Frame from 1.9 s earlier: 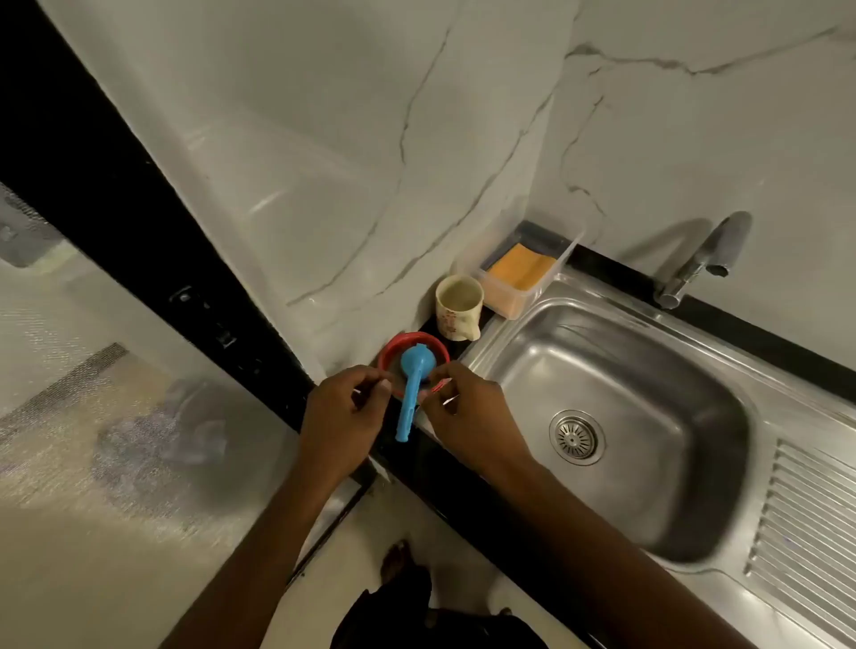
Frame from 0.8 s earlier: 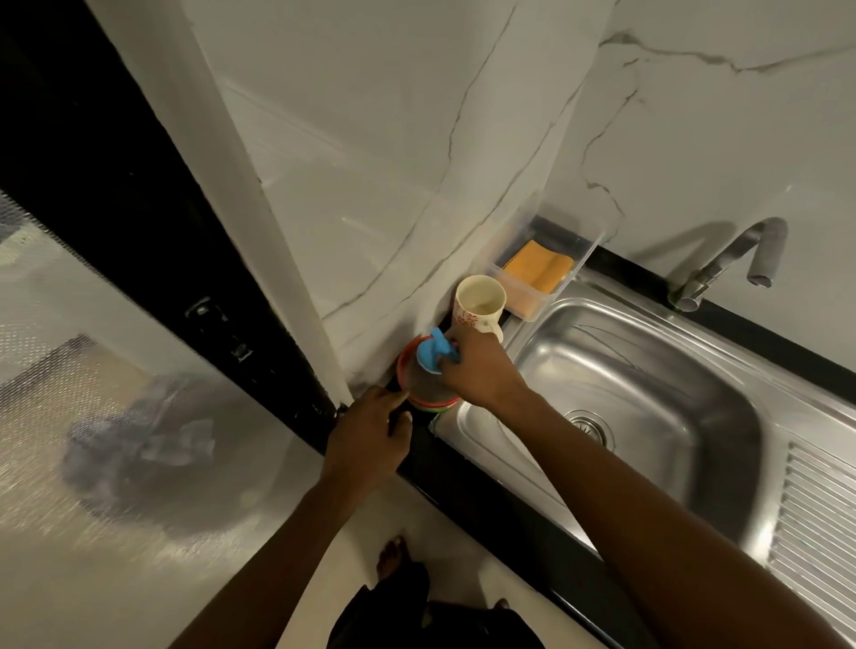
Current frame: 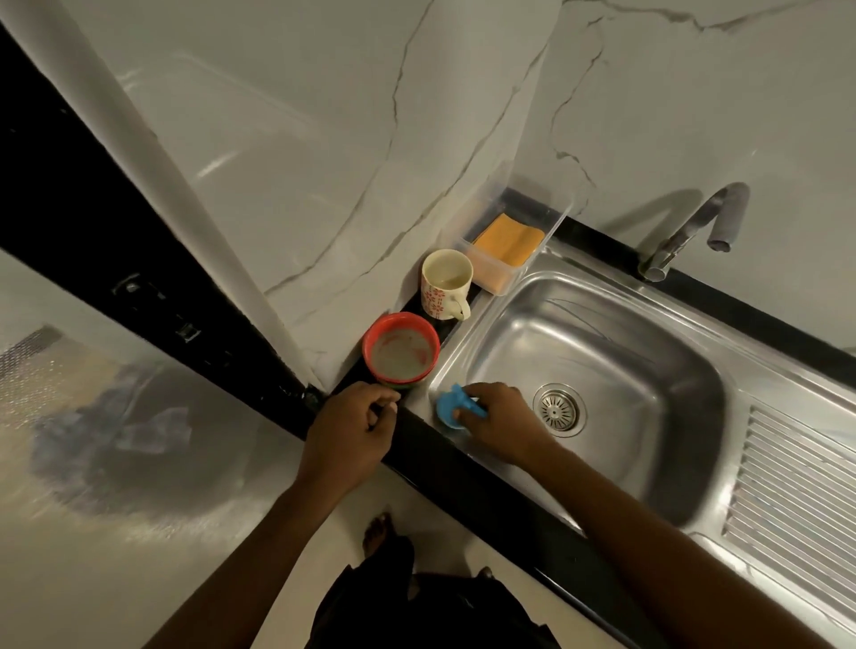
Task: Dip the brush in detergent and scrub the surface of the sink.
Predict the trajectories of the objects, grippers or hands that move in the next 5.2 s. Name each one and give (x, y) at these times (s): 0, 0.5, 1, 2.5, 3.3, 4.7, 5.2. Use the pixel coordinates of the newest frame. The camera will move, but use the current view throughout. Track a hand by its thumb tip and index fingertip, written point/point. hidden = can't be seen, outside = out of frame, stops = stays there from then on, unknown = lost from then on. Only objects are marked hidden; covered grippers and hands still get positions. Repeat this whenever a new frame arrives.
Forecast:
blue scrub brush: (457, 404) (485, 410) (511, 430) (603, 505) (682, 548) (694, 555) (673, 561)
left hand: (392, 403)/(397, 394) (401, 404)/(405, 397) (419, 407)/(422, 398) (499, 427)/(506, 425) (547, 454)/(554, 454) (624, 502)/(628, 500) (652, 514)/(654, 512)
right hand: (461, 410)/(460, 393) (487, 413)/(487, 401) (510, 433)/(509, 424) (607, 517)/(596, 494) (681, 561)/(676, 547) (695, 567)/(689, 550) (673, 572)/(665, 540)

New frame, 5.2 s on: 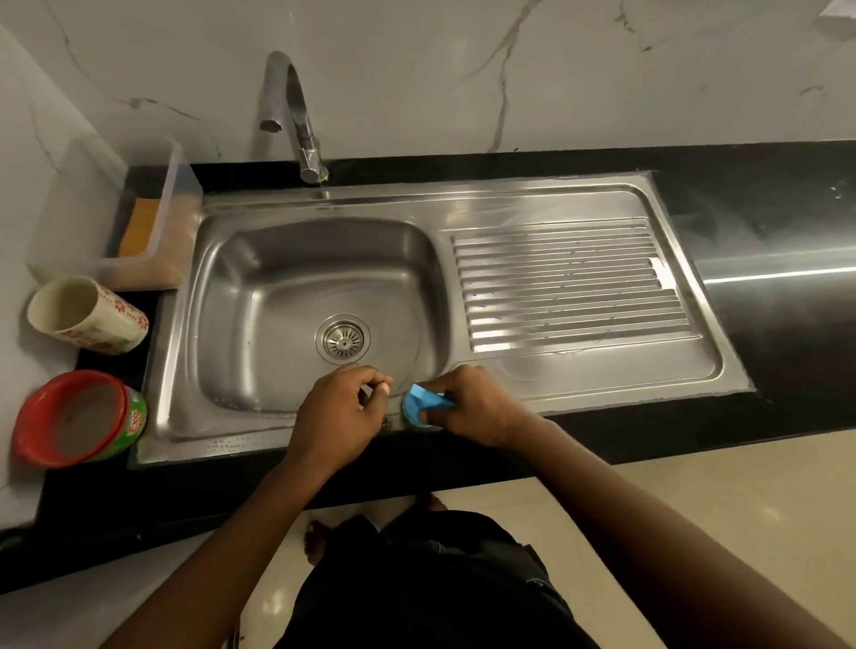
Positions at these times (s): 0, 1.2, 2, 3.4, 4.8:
blue scrub brush: (424, 404) (472, 381) (585, 360) (625, 378) (690, 335)
left hand: (383, 385)/(389, 381) (422, 393)/(429, 391) (453, 383)/(460, 383) (475, 369)/(481, 370) (560, 358)/(565, 360)
right hand: (426, 413)/(418, 391) (469, 387)/(468, 362) (580, 365)/(583, 352) (619, 385)/(632, 368) (685, 340)/(693, 323)

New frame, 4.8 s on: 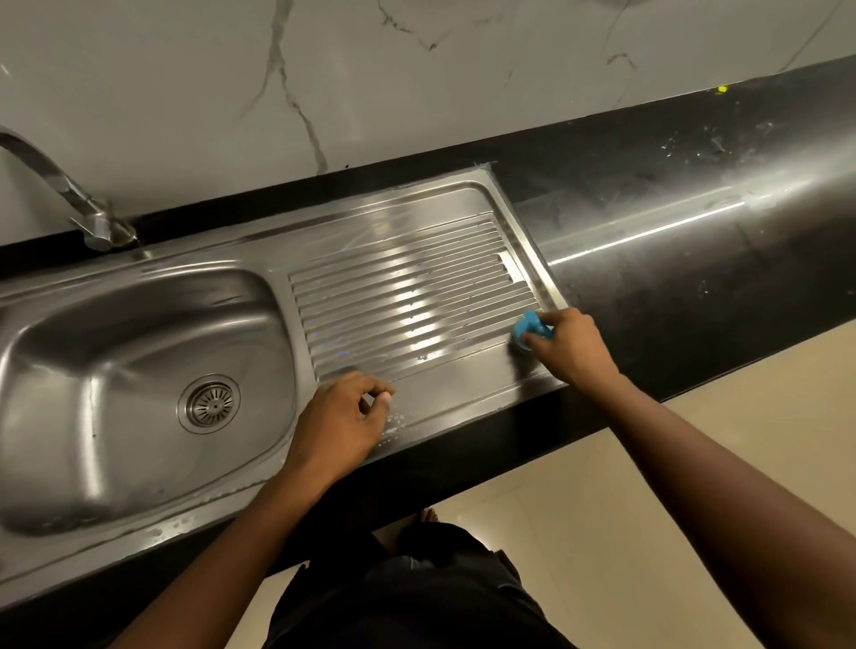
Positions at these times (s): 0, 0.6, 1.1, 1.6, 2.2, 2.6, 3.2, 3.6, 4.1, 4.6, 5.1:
blue scrub brush: (531, 329) (560, 329) (579, 350) (504, 377) (531, 322) (504, 332) (411, 357) (532, 311) (414, 348) (379, 359) (409, 351)
left hand: (387, 392)/(395, 392) (406, 392)/(413, 390) (416, 395)/(423, 393) (425, 395)/(433, 394) (398, 398)/(405, 396) (395, 398)/(403, 396) (375, 405)/(382, 399) (354, 414)/(361, 413) (341, 406)/(350, 405) (292, 420)/(302, 417) (259, 429)/(269, 427)
right hand: (524, 337)/(534, 315) (555, 338)/(565, 314) (575, 358)/(584, 341) (499, 383)/(505, 368) (527, 327)/(538, 307) (501, 341)/(507, 320) (405, 360)/(413, 330) (527, 316)/(536, 306) (408, 356)/(417, 336) (370, 368)/(382, 343) (404, 359)/(414, 338)

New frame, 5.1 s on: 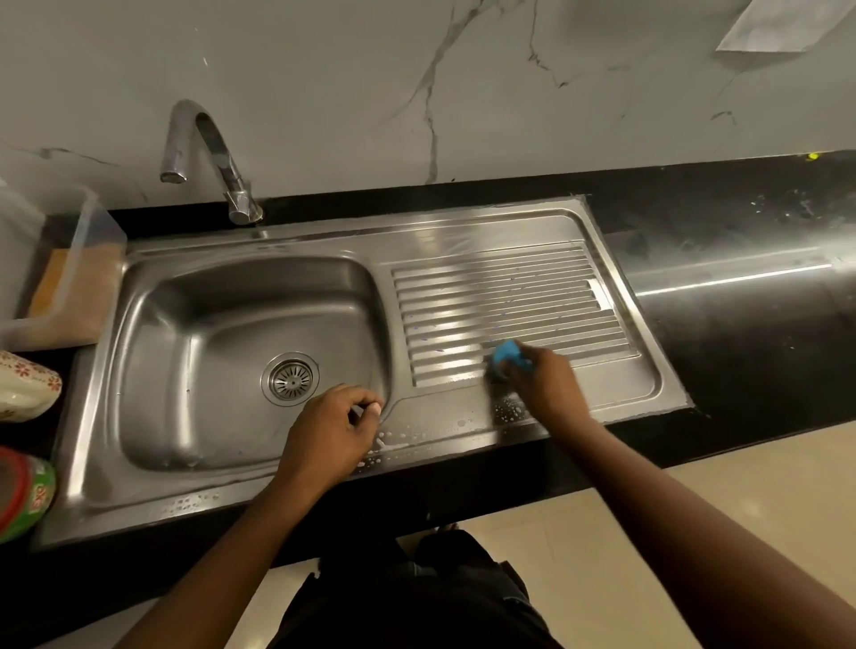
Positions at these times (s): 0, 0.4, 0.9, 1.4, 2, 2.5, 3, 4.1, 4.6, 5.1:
blue scrub brush: (508, 357) (439, 369) (564, 343) (512, 348) (628, 318) (635, 327) (554, 316) (420, 336) (463, 332) (480, 340)
left hand: (376, 405)/(384, 405) (372, 405)/(379, 406) (387, 405)/(393, 405) (433, 397)/(440, 397) (468, 394)/(474, 393) (481, 392)/(485, 392) (473, 387)/(478, 387) (410, 392)/(418, 389) (392, 392)/(399, 391) (380, 397)/(388, 397)
right hand: (505, 364)/(512, 346) (431, 374)/(441, 358) (557, 349)/(564, 348) (505, 352)/(514, 339) (621, 318)/(631, 313) (630, 328)/(637, 322) (554, 319)/(554, 317) (410, 342)/(414, 328) (458, 339)/(459, 329) (474, 347)/(478, 335)

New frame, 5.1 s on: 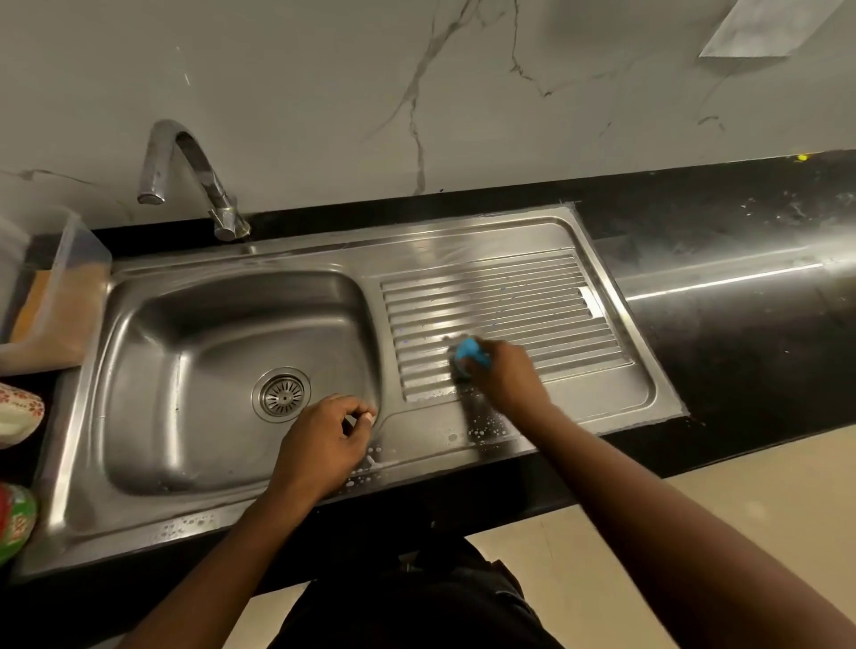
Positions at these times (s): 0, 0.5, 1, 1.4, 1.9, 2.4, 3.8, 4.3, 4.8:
blue scrub brush: (469, 353) (399, 375) (603, 333) (471, 359) (614, 328) (595, 345) outside outside outside
left hand: (368, 414)/(376, 414) (381, 413)/(388, 414) (393, 418)/(400, 417) (432, 414)/(440, 412) (442, 410)/(448, 409) (442, 404)/(450, 403) (111, 513)/(117, 504) (18, 576)/(33, 565) (89, 509)/(101, 500)
right hand: (463, 361)/(468, 347) (392, 382)/(400, 362) (595, 340)/(604, 336) (466, 366)/(471, 350) (609, 330)/(617, 331) (591, 348)/(596, 337) outside outside outside/(6, 444)

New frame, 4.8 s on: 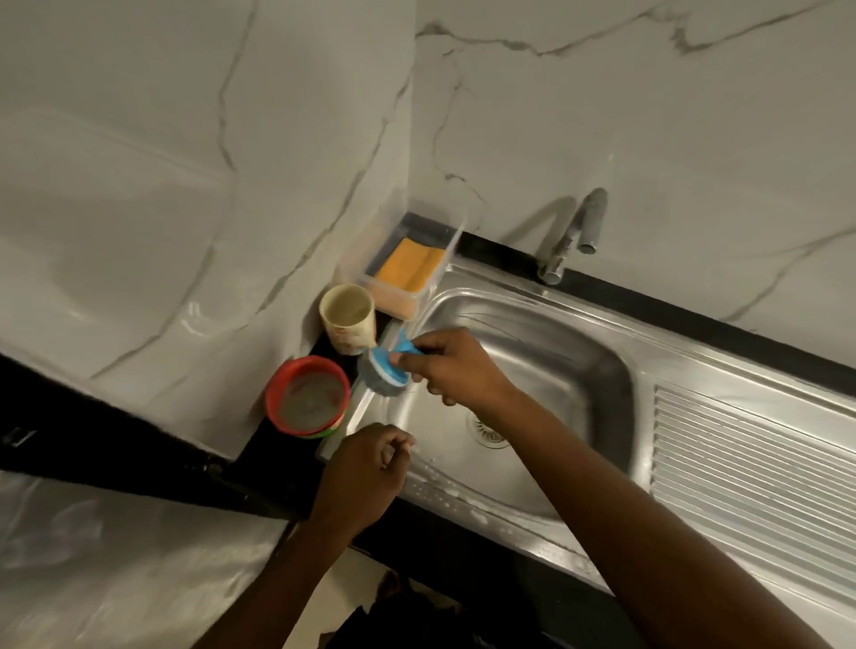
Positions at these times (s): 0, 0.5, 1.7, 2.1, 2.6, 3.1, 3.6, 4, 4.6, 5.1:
blue scrub brush: (391, 365) (670, 411) (723, 471) (667, 445) (839, 510) (831, 510) (832, 516) outside outside (781, 462)
left hand: (404, 446)/(413, 444) (560, 453)/(572, 455) (630, 479)/(632, 483) (641, 491)/(643, 493) (648, 504)/(651, 508) (694, 525)/(701, 530) (710, 529)/(715, 535) (723, 526)/(728, 530) (746, 528)/(752, 534) (749, 531)/(756, 534)
right hand: (394, 355)/(408, 373) (679, 408)/(674, 421) (722, 477)/(726, 454) (666, 446)/(669, 429) (840, 516)/(846, 510) (837, 515)/(844, 500) (835, 521)/(848, 507) outside outside (785, 466)/(786, 447)

